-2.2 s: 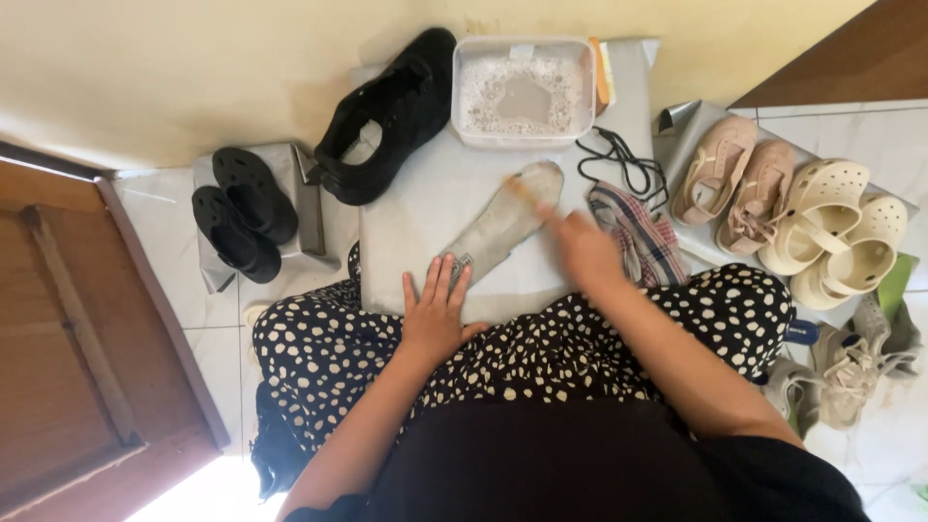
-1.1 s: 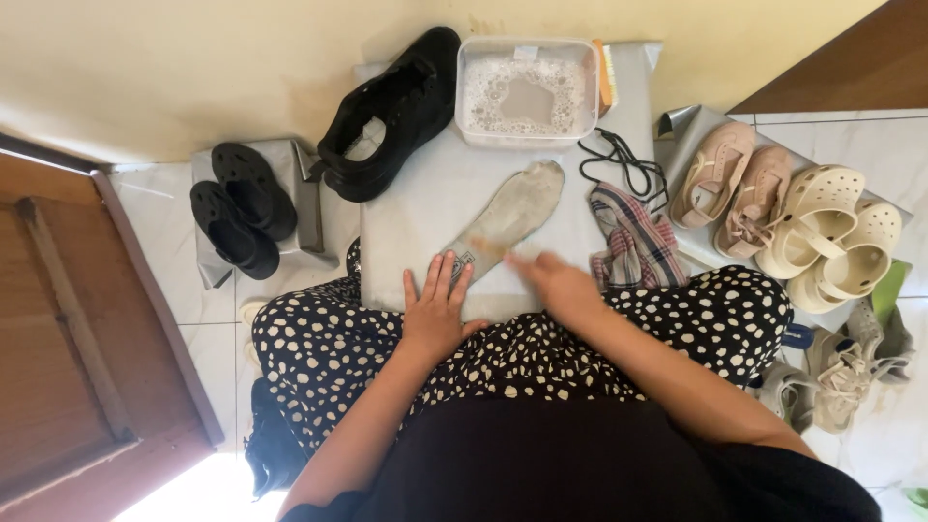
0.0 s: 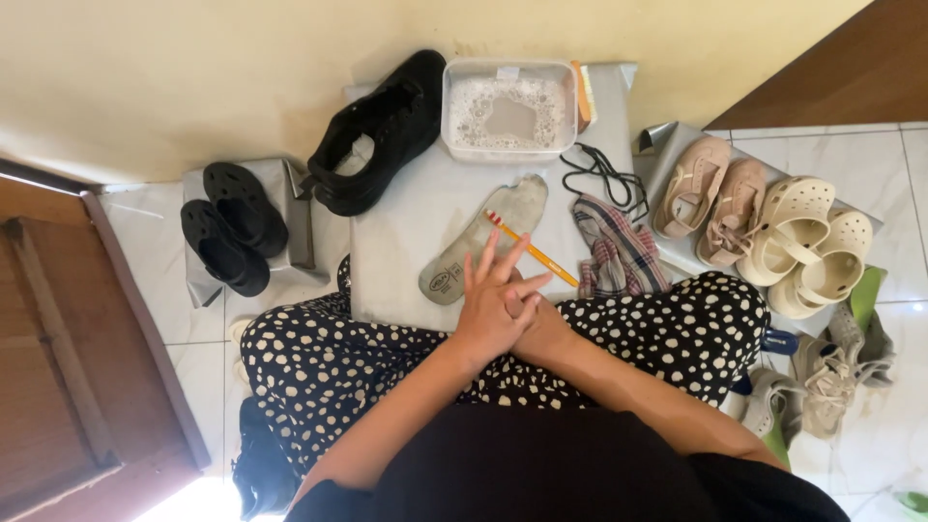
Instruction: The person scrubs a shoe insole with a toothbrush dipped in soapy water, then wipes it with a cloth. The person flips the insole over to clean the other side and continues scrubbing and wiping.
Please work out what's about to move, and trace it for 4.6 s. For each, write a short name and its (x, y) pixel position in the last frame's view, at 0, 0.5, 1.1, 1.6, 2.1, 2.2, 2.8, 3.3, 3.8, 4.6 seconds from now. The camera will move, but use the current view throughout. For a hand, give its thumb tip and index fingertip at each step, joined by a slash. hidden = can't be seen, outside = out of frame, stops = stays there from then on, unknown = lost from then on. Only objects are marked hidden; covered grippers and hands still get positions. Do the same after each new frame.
orange toothbrush: (531, 249) (531, 249) (472, 263) (487, 278) (459, 266) (468, 269) (446, 255) (477, 273) (429, 245) (456, 260)
gray shoe insole: (484, 239) (481, 239) (456, 232) (456, 226) (463, 218) (489, 215) (487, 224) stops
left hand: (536, 300)/(550, 280) (425, 286)/(431, 281) (493, 297)/(464, 288) (455, 296)/(448, 297) (449, 288)/(448, 299) (455, 288)/(451, 302) (433, 271)/(428, 294) (457, 281)/(444, 304) (412, 256)/(401, 280) (437, 264)/(426, 282)
right hand: (487, 316)/(473, 265) (554, 295)/(546, 259) (522, 273)/(507, 240) (515, 272)/(506, 239) (518, 271)/(519, 247) (515, 281)/(529, 270) (528, 276)/(516, 251) stops

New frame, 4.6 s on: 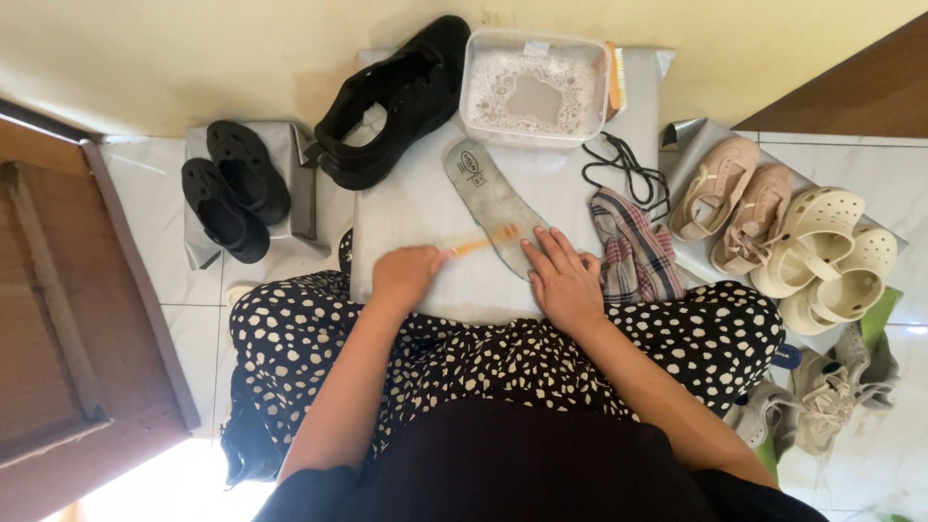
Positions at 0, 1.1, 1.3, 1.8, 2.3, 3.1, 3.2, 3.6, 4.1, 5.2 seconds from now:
orange toothbrush: (468, 248) (469, 249) (434, 214) (474, 240) (459, 215) (468, 205) (494, 218) (488, 231) (454, 222) (450, 234)
left hand: (446, 250)/(433, 267) (447, 249)/(428, 266) (413, 223)/(399, 244) (455, 240)/(437, 258) (441, 220)/(423, 240) (449, 209)/(430, 230) (470, 219)/(450, 240) (465, 231)/(448, 247) (435, 227)/(418, 245) (428, 231)/(412, 249)

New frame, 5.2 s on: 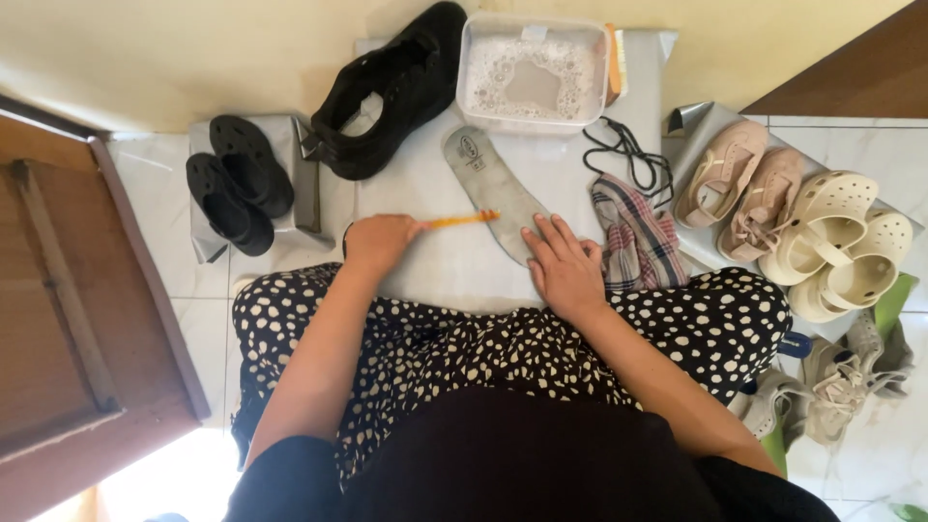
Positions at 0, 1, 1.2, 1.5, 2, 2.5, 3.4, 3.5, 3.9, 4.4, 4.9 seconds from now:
orange toothbrush: (448, 222) (482, 256) (477, 250) (462, 233) (471, 253) (439, 242) (422, 212) (468, 236) (444, 212) (483, 243) (485, 246)
gray shoe insole: (499, 197) (515, 256) (513, 250) stops
left hand: (425, 219)/(410, 238) (457, 256)/(439, 270) (450, 254)/(431, 265) (439, 241)/(426, 259) (446, 259)/(432, 278) (408, 253)/(400, 270) (400, 225)/(386, 241) (436, 240)/(422, 254) (423, 223)/(408, 243) (450, 251)/(441, 264) (460, 251)/(443, 265)
right hand: (530, 261)/(523, 230) (537, 270)/(542, 268) (524, 262)/(520, 260) stops

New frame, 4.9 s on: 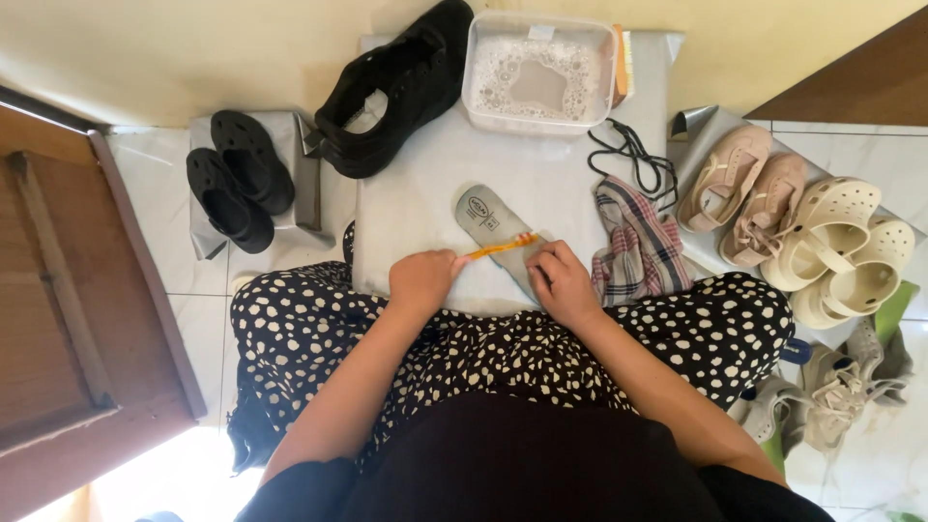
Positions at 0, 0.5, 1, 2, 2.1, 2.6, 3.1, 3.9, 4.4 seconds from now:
orange toothbrush: (490, 251) (474, 254) (454, 235) (446, 227) (437, 220) (443, 206) (448, 185) (505, 88) (517, 85)
left hand: (464, 255)/(447, 269) (450, 257)/(432, 272) (430, 242)/(409, 261) (420, 237)/(401, 258) (414, 231)/(397, 251) (421, 219)/(405, 241) (429, 200)/(413, 224) (478, 83)/(474, 90) (487, 86)/(509, 83)

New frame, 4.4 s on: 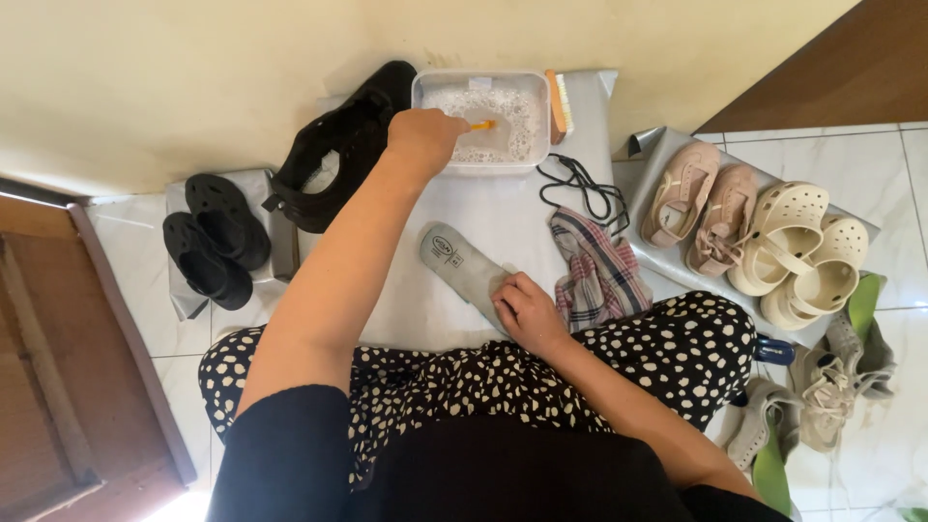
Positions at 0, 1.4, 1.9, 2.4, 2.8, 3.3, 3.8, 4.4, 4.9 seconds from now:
orange toothbrush: (464, 129) (459, 108) (452, 156) (445, 167) (452, 282) (430, 251) (429, 246) (442, 263) (421, 252)
left hand: (435, 133)/(457, 127) (440, 163)/(444, 122) (429, 204)/(440, 165) (421, 210)/(429, 173) (429, 301)/(445, 283) (411, 277)/(421, 254) (410, 273)/(421, 250) (420, 286)/(431, 267) (401, 279)/(410, 255)

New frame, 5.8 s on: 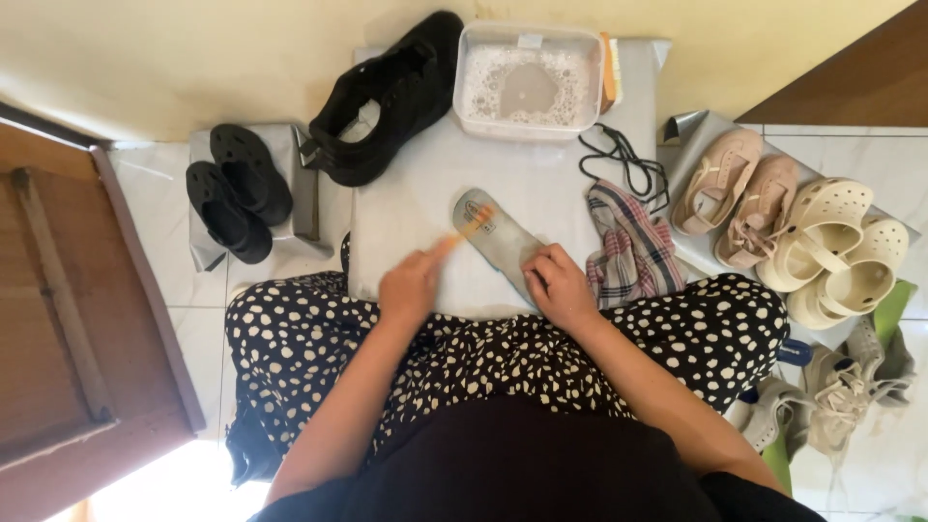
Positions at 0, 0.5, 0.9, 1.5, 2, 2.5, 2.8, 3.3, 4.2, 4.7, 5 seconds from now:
orange toothbrush: (458, 238) (479, 263) (476, 263) (436, 228) (430, 212) (440, 205) (483, 243) (484, 246) (494, 235) stops
left hand: (436, 262)/(448, 241) (447, 282)/(469, 261) (448, 279)/(468, 261) (412, 254)/(429, 228) (406, 242)/(421, 212) (419, 232)/(432, 206) (446, 260)/(471, 240) (455, 261)/(476, 244) (464, 246)/(485, 231) (456, 251)/(470, 237) (462, 250)/(479, 234)

